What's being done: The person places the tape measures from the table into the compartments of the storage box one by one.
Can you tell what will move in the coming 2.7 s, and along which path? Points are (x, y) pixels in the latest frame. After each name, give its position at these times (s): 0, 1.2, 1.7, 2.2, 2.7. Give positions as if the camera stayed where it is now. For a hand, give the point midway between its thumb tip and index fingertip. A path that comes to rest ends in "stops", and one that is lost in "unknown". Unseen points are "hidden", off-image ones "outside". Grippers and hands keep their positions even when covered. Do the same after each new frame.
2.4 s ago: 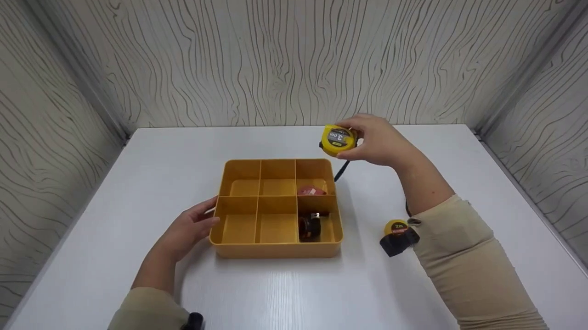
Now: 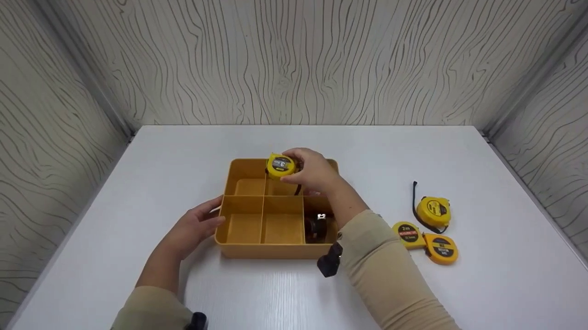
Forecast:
yellow tape measure with black and silver label and strap: (281, 166) (277, 187) (283, 190) stops
right hand: (288, 176) (291, 193) (290, 189) (296, 179) (321, 172)

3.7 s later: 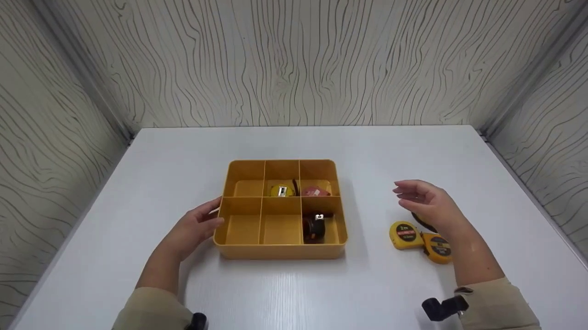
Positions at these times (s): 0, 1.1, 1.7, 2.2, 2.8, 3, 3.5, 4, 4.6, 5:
yellow tape measure with black and red label: (405, 235) (405, 235) (405, 235) (396, 231) (378, 226) (375, 225) (373, 224) (378, 215) (379, 190) (356, 188)
right hand: (402, 200) (417, 233) (412, 240) (403, 236) (384, 231) (380, 231) (380, 232) (384, 223) (385, 198) (362, 197)

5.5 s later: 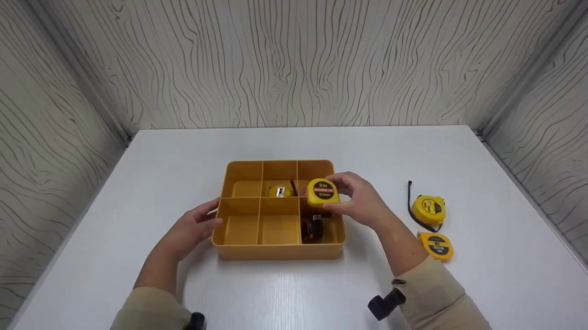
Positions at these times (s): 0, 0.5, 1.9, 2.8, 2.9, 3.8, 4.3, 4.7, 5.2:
yellow tape measure with black and red label: (322, 192) (298, 201) (271, 225) stops
right hand: (330, 201) (306, 210) (298, 225) (297, 223) (297, 223) (323, 207) (371, 198) (407, 202) (435, 217)

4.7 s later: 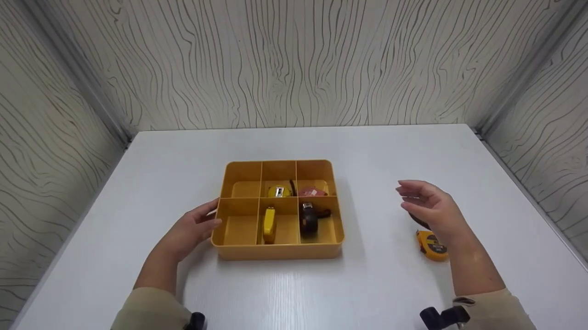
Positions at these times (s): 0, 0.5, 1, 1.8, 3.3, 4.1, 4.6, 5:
orange-yellow tape measure with black label: (434, 246) (434, 246) (434, 246) (435, 245) (435, 240) (433, 215) (404, 192) (380, 174)
right hand: (406, 201) (434, 215) (441, 228) (438, 244) (441, 245) (439, 223) (411, 199) (388, 181)

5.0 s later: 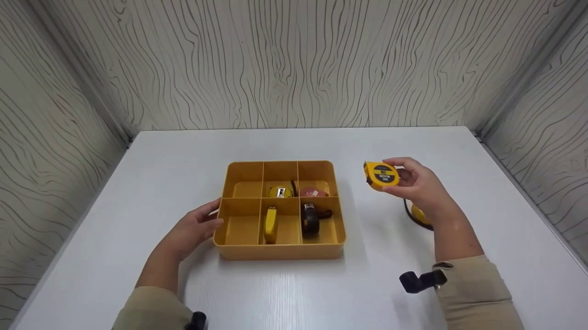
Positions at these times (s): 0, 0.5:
orange-yellow tape measure with black label: (382, 175) (345, 153)
right hand: (389, 182) (351, 161)

